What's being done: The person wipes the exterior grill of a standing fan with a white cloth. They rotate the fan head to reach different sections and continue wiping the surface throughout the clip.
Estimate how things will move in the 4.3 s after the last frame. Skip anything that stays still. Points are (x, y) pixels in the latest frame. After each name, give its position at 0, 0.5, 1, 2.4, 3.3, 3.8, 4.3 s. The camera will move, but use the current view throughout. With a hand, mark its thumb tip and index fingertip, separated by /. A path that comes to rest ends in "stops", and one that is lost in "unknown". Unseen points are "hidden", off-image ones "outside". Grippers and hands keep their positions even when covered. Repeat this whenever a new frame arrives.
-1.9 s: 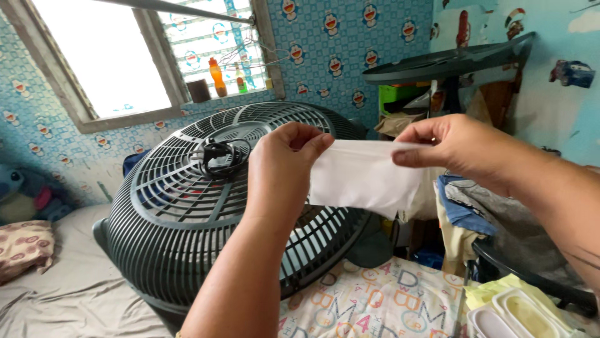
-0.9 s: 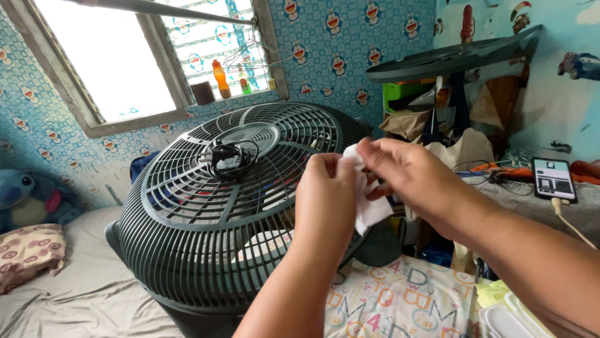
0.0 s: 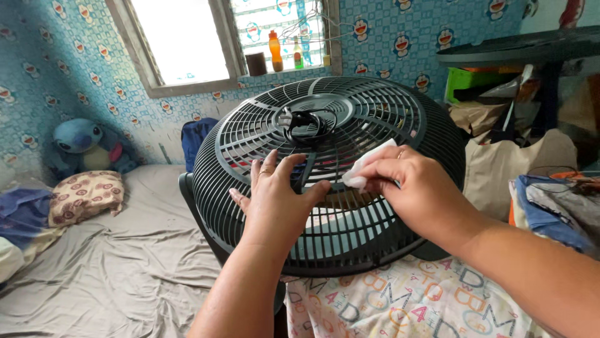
white wiping cloth: (368, 162) (400, 176) (406, 199) (367, 175) (387, 235) (375, 204) (366, 198)
large dark green fan: (323, 174) (311, 174) (322, 182) (353, 186) (344, 181) (340, 183) (339, 179)
left hand: (328, 187)/(302, 154) (324, 187)/(303, 155) (330, 188)/(305, 156) (287, 221)/(323, 230) (290, 219)/(324, 229) stops
right hand: (381, 181)/(363, 174) (399, 200)/(401, 190) (411, 213)/(406, 203) (367, 191)/(359, 188) (389, 264)/(377, 257) (375, 230)/(364, 220) (360, 237)/(352, 226)

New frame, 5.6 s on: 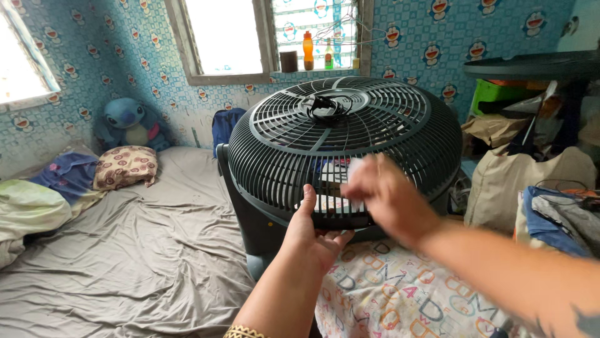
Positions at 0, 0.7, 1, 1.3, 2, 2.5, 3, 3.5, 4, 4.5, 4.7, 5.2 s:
white wiping cloth: (355, 176) (341, 166) (346, 203) (333, 162) (330, 178) (327, 176) (326, 175) (325, 170) (322, 172) (323, 170) (322, 168) (315, 159)
left hand: (305, 188)/(331, 204) (306, 189)/(328, 205) (305, 187)/(332, 203) (307, 188)/(331, 207) (305, 190)/(330, 210) (305, 191)/(331, 207) (302, 190)/(330, 204) (303, 191)/(328, 203) (303, 193)/(327, 205) (295, 198)/(326, 208) (292, 200)/(318, 205) (297, 197)/(314, 208)
right hand: (363, 198)/(352, 194) (347, 170)/(344, 163) (351, 228)/(338, 223) (341, 161)/(334, 156) (339, 183)/(332, 181) (330, 183)/(320, 174) (331, 181)/(322, 174) (323, 176)/(320, 169) (320, 177)/(317, 171) (322, 167)/(315, 167) (327, 166)/(316, 164) (320, 160)/(308, 157)

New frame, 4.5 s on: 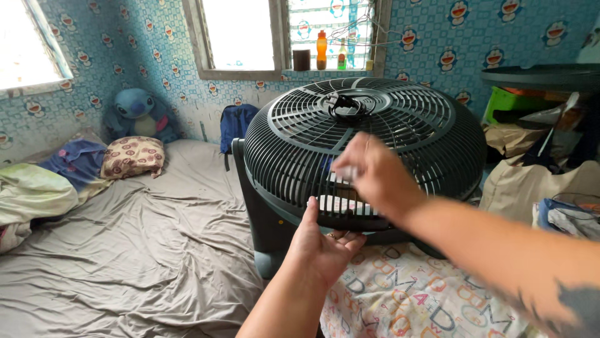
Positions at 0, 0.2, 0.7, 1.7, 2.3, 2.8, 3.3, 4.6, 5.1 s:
white wiping cloth: (346, 173) (344, 170) (337, 160) (333, 150) (326, 155) (323, 159) (328, 157) (316, 197) (319, 162)
large dark green fan: (362, 160) (363, 161) (364, 162) (364, 160) (365, 161) (365, 163) (362, 162) (378, 160) (376, 162)
left hand: (312, 199)/(340, 211) (308, 201)/(332, 208) (312, 199)/(327, 211) (295, 198)/(303, 221) (294, 202)/(310, 214) (295, 205)/(316, 212) (296, 206)/(315, 216) (277, 207)/(298, 212) (277, 199)/(309, 209)
right hand: (345, 169)/(338, 168) (349, 168)/(339, 165) (342, 162)/(330, 159) (330, 155)/(324, 151) (326, 159)/(323, 154) (322, 167)/(315, 165) (331, 158)/(318, 162) (319, 194)/(308, 197) (327, 161)/(314, 162)

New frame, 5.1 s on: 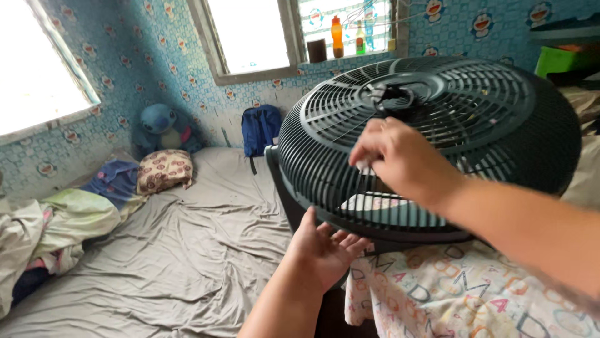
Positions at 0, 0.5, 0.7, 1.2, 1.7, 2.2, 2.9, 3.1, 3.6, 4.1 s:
white wiping cloth: (364, 164) (363, 155) (341, 207) (329, 210) (330, 205) (291, 196) (311, 215) (297, 207) (428, 236) (428, 203)
large dark green fan: (424, 155) (404, 158) (405, 160) (409, 158) (410, 159) (419, 159) (411, 158) (415, 160) (401, 164) (390, 160)
left hand: (314, 206)/(350, 214) (317, 204)/(346, 218) (317, 202)/(354, 212) (316, 203)/(357, 218) (301, 210)/(337, 224) (293, 217)/(343, 215) (287, 219)/(342, 220) (287, 218)/(343, 220) (301, 226)/(349, 225) (306, 225)/(342, 220)
right hand: (372, 162)/(357, 164) (372, 157)/(354, 157) (352, 217)/(328, 204) (352, 221)/(329, 220) (354, 208)/(327, 206) (297, 200)/(296, 198) (316, 213)/(314, 214) (302, 207)/(302, 205) (445, 259)/(413, 244) (424, 238)/(414, 228)

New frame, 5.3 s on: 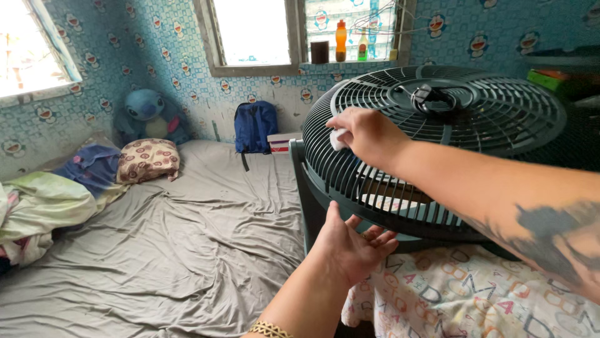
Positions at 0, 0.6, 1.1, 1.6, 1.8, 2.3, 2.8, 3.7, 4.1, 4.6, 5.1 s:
white wiping cloth: (338, 139) (355, 158) (362, 159) (377, 159) (363, 217) (524, 106) outside outside outside outside outside
large dark green fan: (445, 158) (449, 159) (448, 159) (454, 160) (458, 157) (444, 163) (446, 168) (469, 157) (502, 156) (508, 168) (501, 176)
left hand: (331, 204)/(363, 216) (315, 196)/(344, 202) (311, 187)/(354, 197) (310, 197)/(334, 193) (307, 199)/(332, 193) (309, 200)/(325, 198) (299, 166)/(313, 168) (330, 145)/(334, 154) (340, 139)/(350, 141) (348, 131)/(356, 140) (347, 128)/(352, 142)
right hand: (340, 134)/(332, 124) (360, 155)/(353, 160) (368, 165)/(357, 165) (387, 165)/(376, 167) (373, 219)/(364, 224) (534, 120)/(531, 104) outside/(597, 172) outside outside outside outside

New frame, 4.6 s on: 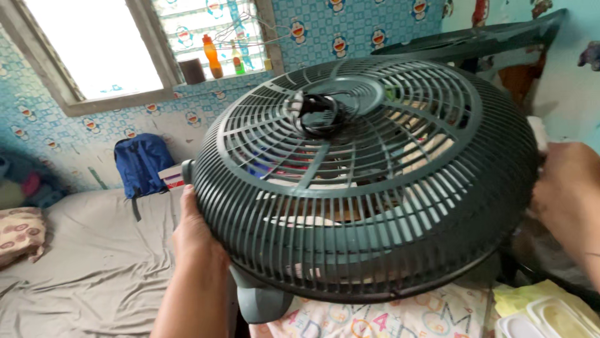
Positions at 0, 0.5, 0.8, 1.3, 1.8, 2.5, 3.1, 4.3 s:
white wiping cloth: (538, 134) (548, 156) (539, 156) (481, 140) (384, 113) (260, 182) (257, 159) (441, 148)
large dark green fan: (364, 181) (361, 191) (348, 192) (359, 191) (364, 185) (353, 193) (357, 190) (374, 188)
left hand: (187, 186)/(210, 188) (184, 184)/(206, 192) (180, 186)/(203, 190) (187, 189)/(211, 197) (209, 207)/(234, 220) (238, 226)/(277, 230) (245, 219)/(285, 241) (213, 233)/(241, 237)
right hand: (543, 146)/(526, 143) (550, 169)/(537, 169) (544, 174)/(534, 174) (550, 177)/(544, 177) (411, 104)/(402, 96) (265, 184)/(247, 179) (265, 163)/(253, 156) (470, 145)/(439, 137)

